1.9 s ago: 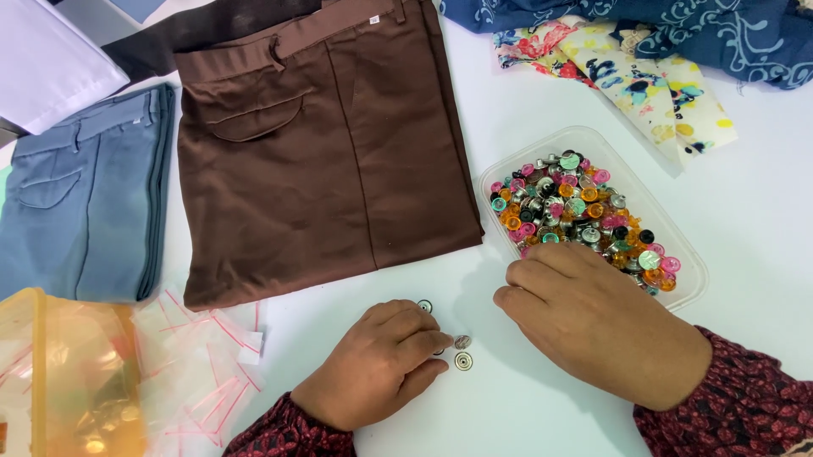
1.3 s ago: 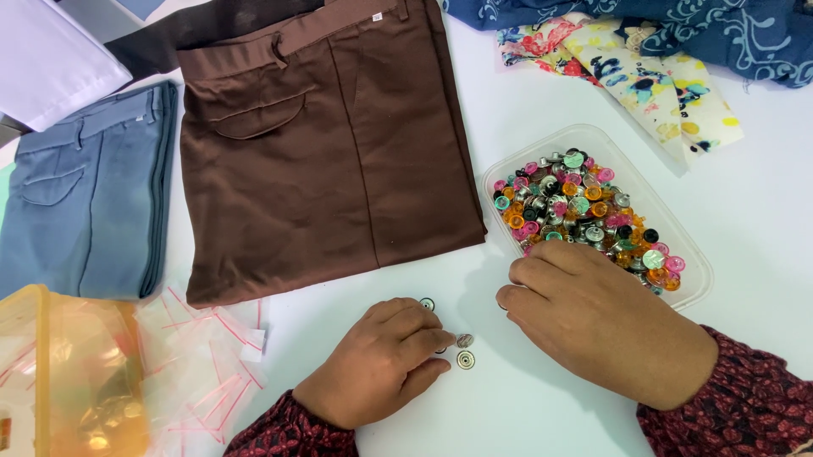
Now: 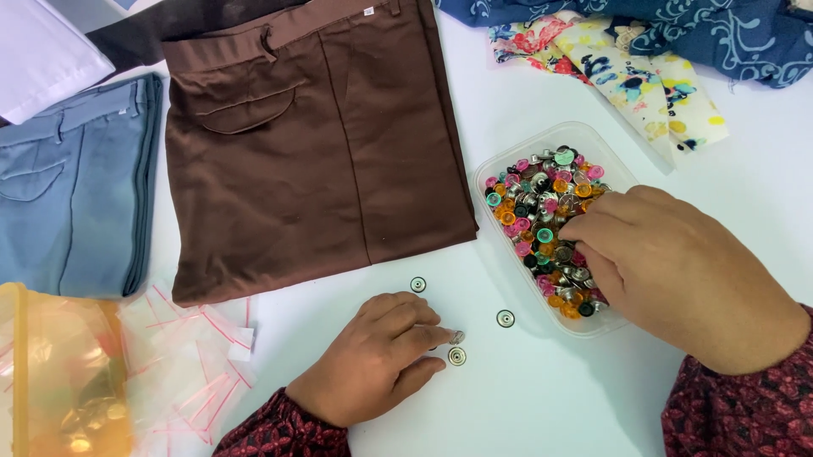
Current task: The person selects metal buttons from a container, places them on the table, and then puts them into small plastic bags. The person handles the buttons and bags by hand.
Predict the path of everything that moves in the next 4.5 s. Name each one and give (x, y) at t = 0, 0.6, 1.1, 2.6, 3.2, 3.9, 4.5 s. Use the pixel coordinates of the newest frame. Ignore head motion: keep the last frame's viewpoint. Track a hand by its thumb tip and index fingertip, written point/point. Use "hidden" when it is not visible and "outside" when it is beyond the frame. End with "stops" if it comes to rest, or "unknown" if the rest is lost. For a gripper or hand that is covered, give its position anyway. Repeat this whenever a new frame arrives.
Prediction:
clear plastic container of buttons: (567, 228) (568, 228) (568, 228) (556, 246) stops
right hand: (590, 245)/(570, 240) (579, 241)/(580, 240) (577, 261)/(596, 275) (561, 278)/(556, 246) (537, 268)/(543, 261) (536, 264)/(541, 266) (531, 274)/(536, 265)

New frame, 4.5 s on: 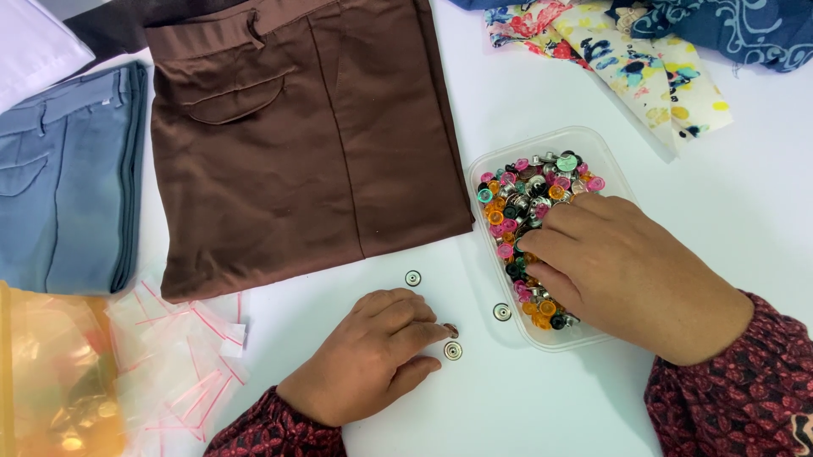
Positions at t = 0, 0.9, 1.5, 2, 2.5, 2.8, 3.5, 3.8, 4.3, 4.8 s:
right hand: (527, 268)/(533, 259) (527, 278)/(532, 264) (528, 281)/(529, 264) (521, 289)/(529, 268) (521, 293)/(532, 271) (522, 292)/(537, 275) (524, 292)/(533, 273) (523, 296)/(523, 265) (522, 299)/(533, 275) (525, 298)/(533, 276)

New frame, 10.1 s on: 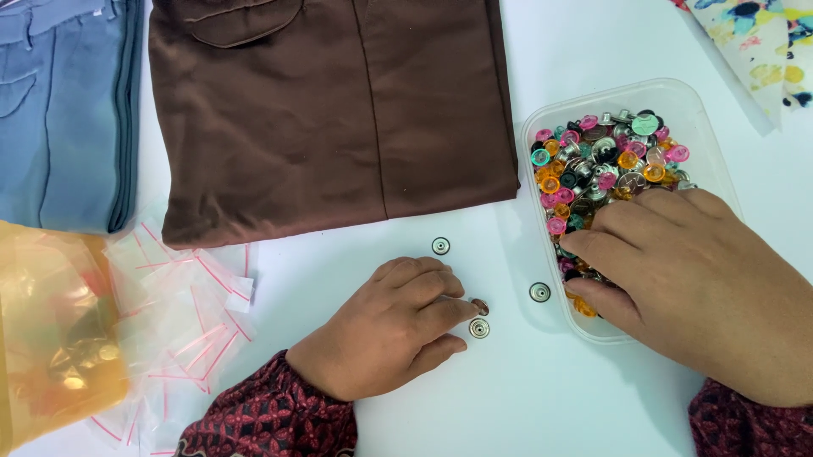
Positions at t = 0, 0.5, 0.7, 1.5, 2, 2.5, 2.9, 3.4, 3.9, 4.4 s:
teal plastic button: hidden hidden hidden hidden hidden hidden hidden (582, 223) (527, 289) (472, 353)
left hand: (463, 340)/(475, 309) (466, 341)/(478, 311) (464, 341)/(477, 311) (470, 338)/(480, 303) (458, 321)/(460, 276) (466, 345)/(477, 292) (468, 346)/(480, 300) (468, 343)/(480, 299) (465, 341)/(482, 292) (457, 341)/(478, 291)
right hand: (576, 293)/(574, 249) (578, 279)/(583, 255) (608, 253)/(588, 233) (576, 253)/(580, 255) (511, 343)/(507, 333) (649, 191)/(634, 189) (606, 213)/(592, 198) (588, 221)/(585, 219) (489, 373)/(484, 355) (571, 173)/(552, 139)

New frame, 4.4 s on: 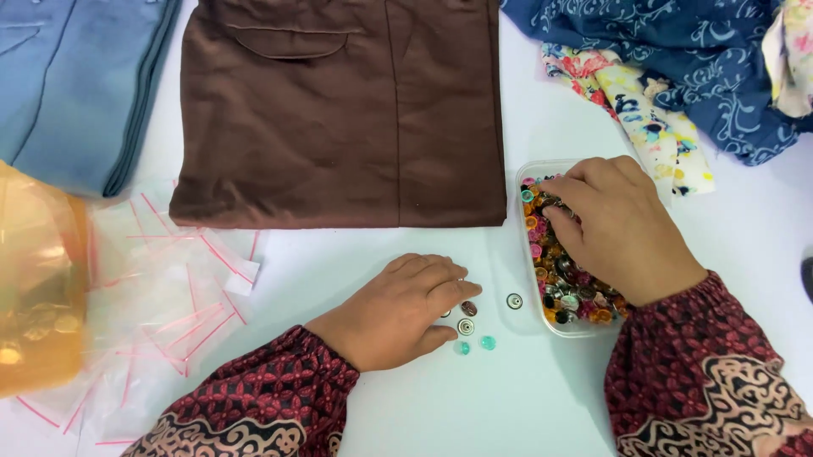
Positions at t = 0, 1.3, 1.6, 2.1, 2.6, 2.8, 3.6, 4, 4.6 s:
left hand: (450, 335)/(474, 292) (445, 300)/(450, 289) (438, 292)/(437, 297) (448, 306)/(464, 309) (502, 281)/(505, 284) (569, 257)/(576, 248) (557, 264)/(566, 262) (550, 256)/(558, 259) (430, 281)/(429, 284)
right hand: (551, 209)/(541, 183) (458, 300)/(451, 294) (478, 301)/(471, 299) (495, 361)/(476, 355) (551, 301)/(539, 288) (605, 238)/(581, 207) (573, 269)/(583, 248) (580, 261)/(572, 270) (576, 255)/(568, 250)

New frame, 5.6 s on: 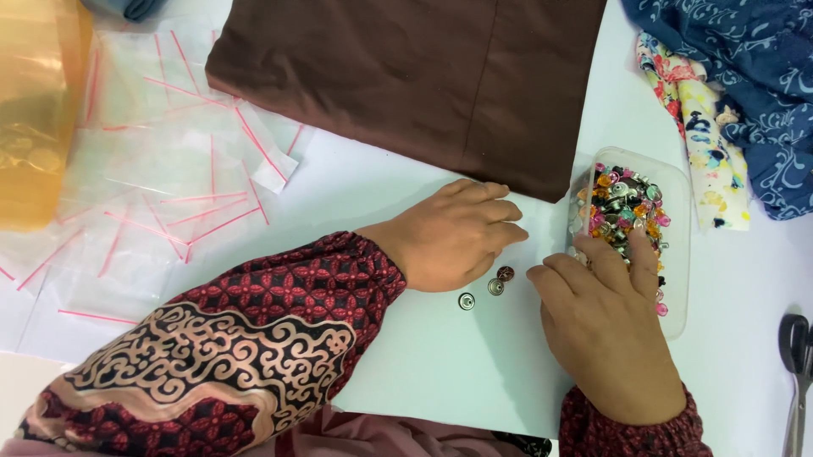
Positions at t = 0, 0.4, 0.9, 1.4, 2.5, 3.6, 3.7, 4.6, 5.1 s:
left hand: (494, 247)/(516, 243) (458, 258)/(503, 270) (450, 248)/(492, 261) (455, 247)/(491, 260) (462, 258)/(470, 262) (452, 247)/(479, 262) (452, 247)/(483, 261) (458, 251)/(483, 264) (457, 254)/(485, 264)
right hand: (556, 286)/(540, 280) (540, 285)/(530, 282) (512, 279)/(505, 276) (510, 266)/(503, 258) (504, 277)/(509, 262) (504, 290)/(508, 267) stops

